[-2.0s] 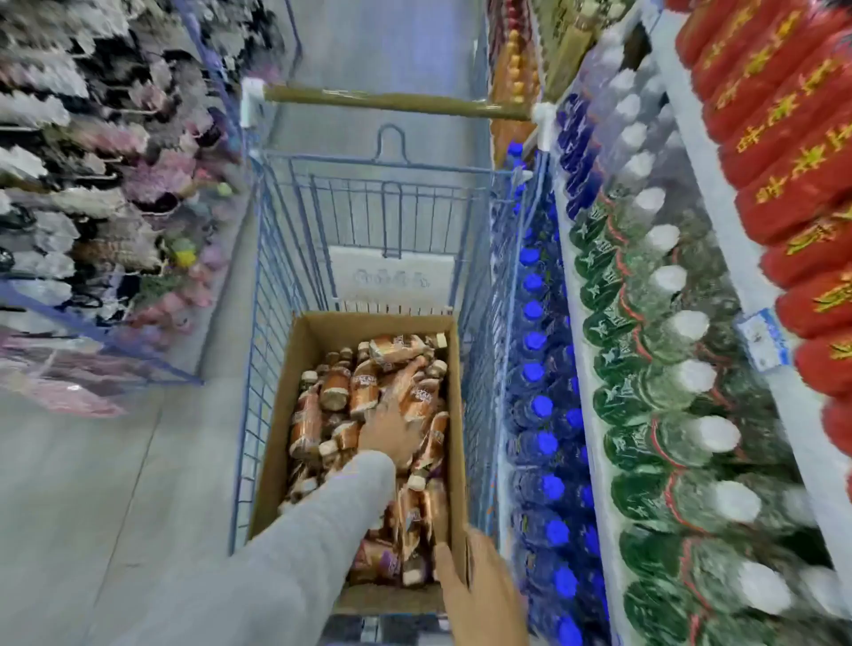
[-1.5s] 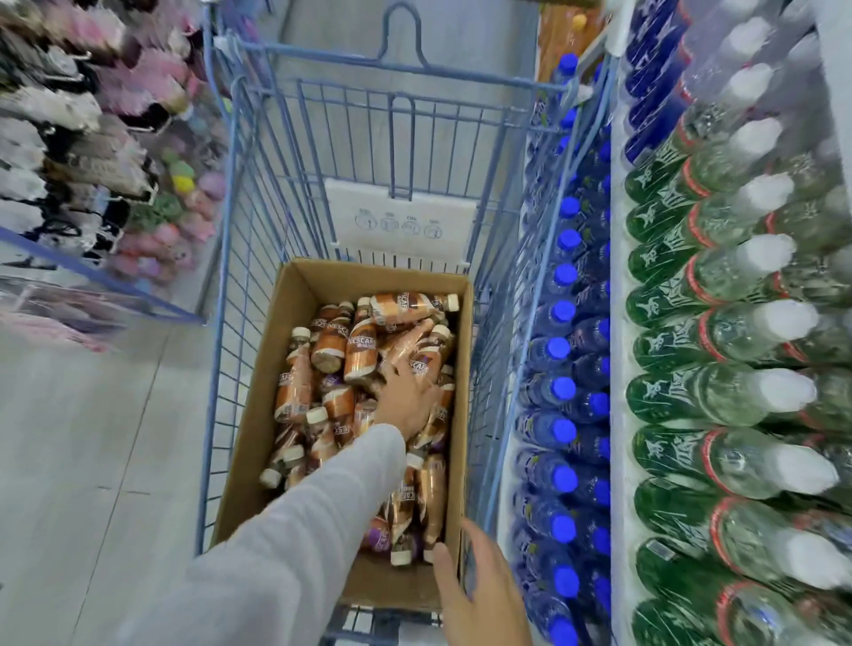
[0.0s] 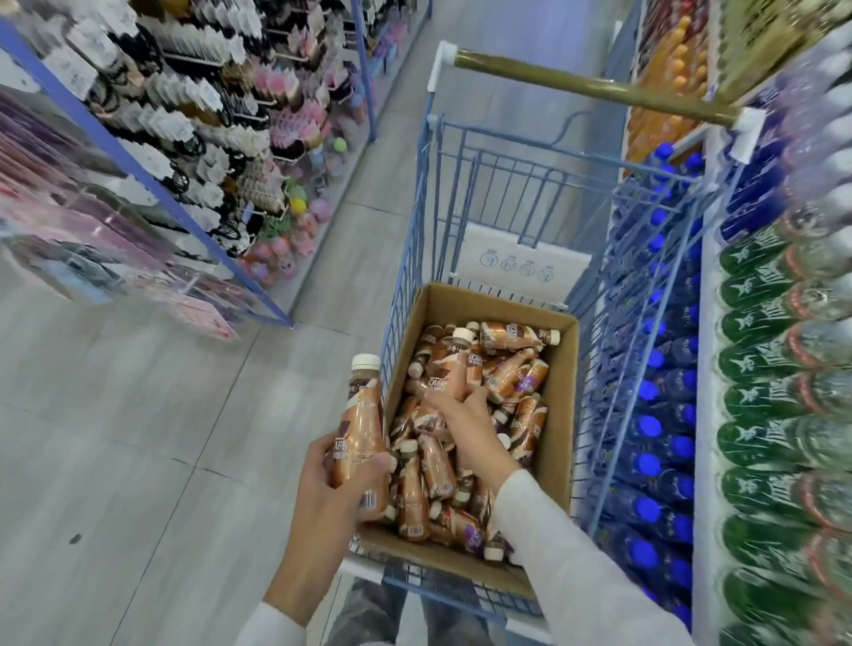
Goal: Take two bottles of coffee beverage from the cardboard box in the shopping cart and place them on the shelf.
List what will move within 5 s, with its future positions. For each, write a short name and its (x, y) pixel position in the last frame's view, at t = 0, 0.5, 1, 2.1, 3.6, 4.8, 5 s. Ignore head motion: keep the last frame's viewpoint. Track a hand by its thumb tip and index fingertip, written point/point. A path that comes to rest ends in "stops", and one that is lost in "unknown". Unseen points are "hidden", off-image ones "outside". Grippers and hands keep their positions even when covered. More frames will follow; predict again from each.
brown Nescafe coffee bottle: (362, 437) (610, 493) outside hidden hidden hidden hidden
brown Nescafe coffee bottle: (447, 377) (728, 540) hidden hidden hidden hidden hidden
left hand: (386, 462)/(355, 429) (638, 555)/(592, 460) outside unknown
right hand: (427, 391)/(458, 381) (690, 578)/(702, 506) unknown

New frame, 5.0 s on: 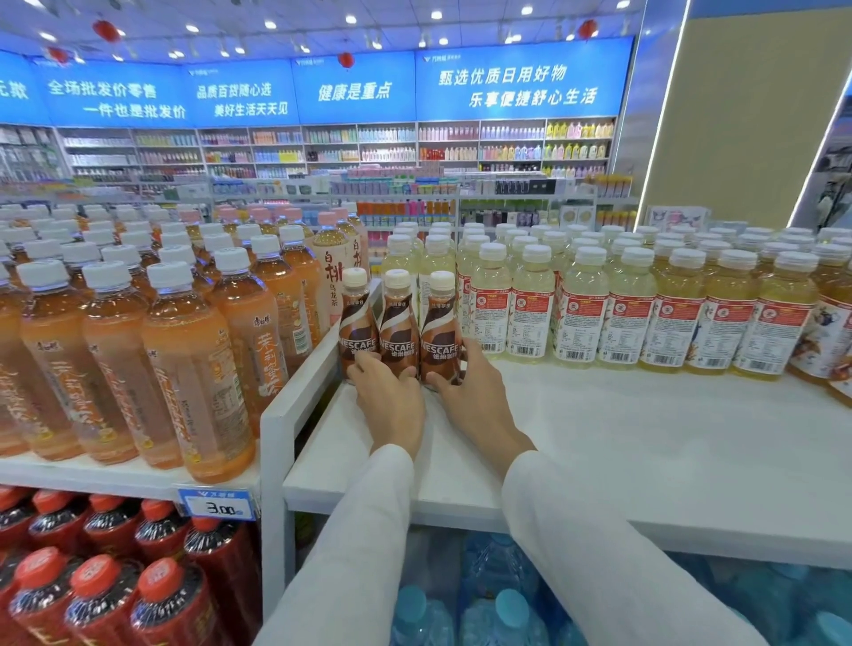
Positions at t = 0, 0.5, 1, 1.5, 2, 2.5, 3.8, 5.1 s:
left hand: (409, 370)/(379, 354) (406, 426)/(372, 404) outside unknown
right hand: (427, 376)/(450, 342) (490, 449)/(500, 405) outside outside outside outside unknown

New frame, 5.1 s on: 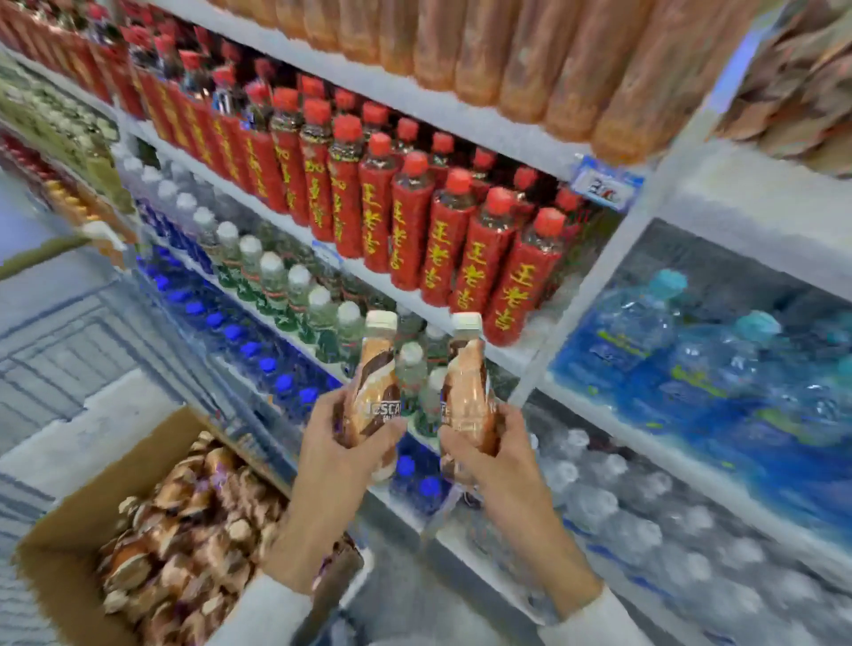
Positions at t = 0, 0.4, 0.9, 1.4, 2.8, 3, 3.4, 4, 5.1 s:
brown Nescafe coffee bottle: (374, 396) (829, 445) outside outside outside outside outside outside outside
brown Nescafe coffee bottle: (467, 400) outside outside outside outside outside outside outside outside
left hand: (414, 426)/(381, 396) (770, 475)/(726, 415) outside outside outside outside outside outside outside
right hand: (454, 434)/(483, 406) outside outside outside outside outside outside outside outside

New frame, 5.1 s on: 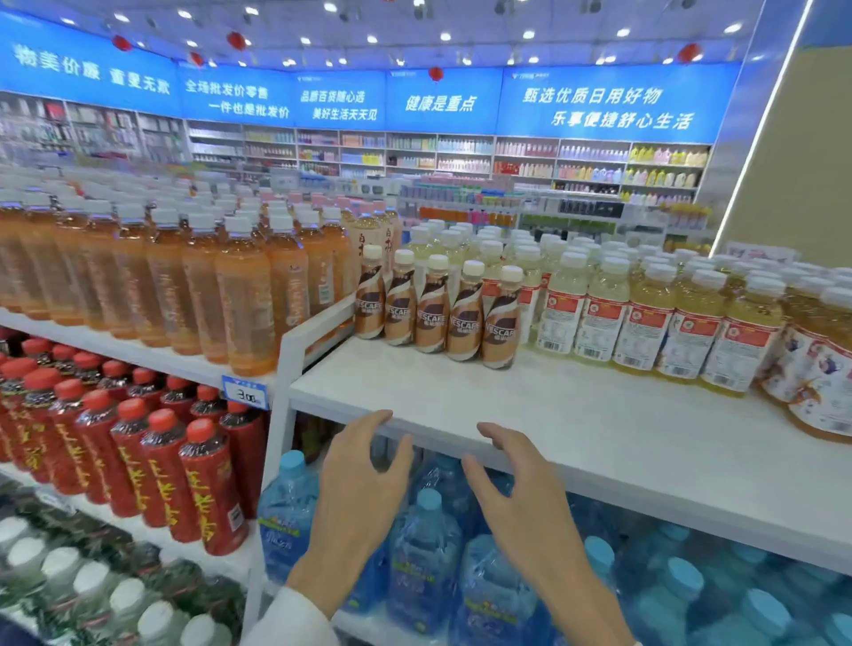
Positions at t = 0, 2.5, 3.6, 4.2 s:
left hand: (410, 437)/(393, 409) outside outside outside
right hand: (468, 454)/(476, 419) outside outside outside

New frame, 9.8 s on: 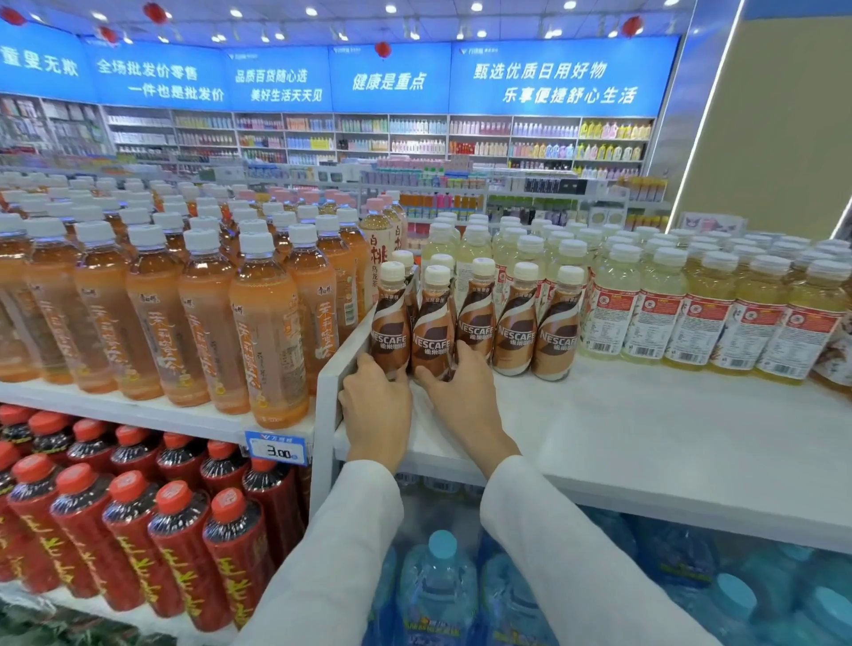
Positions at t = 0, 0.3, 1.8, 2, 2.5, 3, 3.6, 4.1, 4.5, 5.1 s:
left hand: (402, 361)/(372, 351) (400, 411)/(379, 391) outside outside outside outside unknown
right hand: (421, 365)/(450, 342) (439, 407)/(450, 376) outside outside outside outside outside outside outside outside

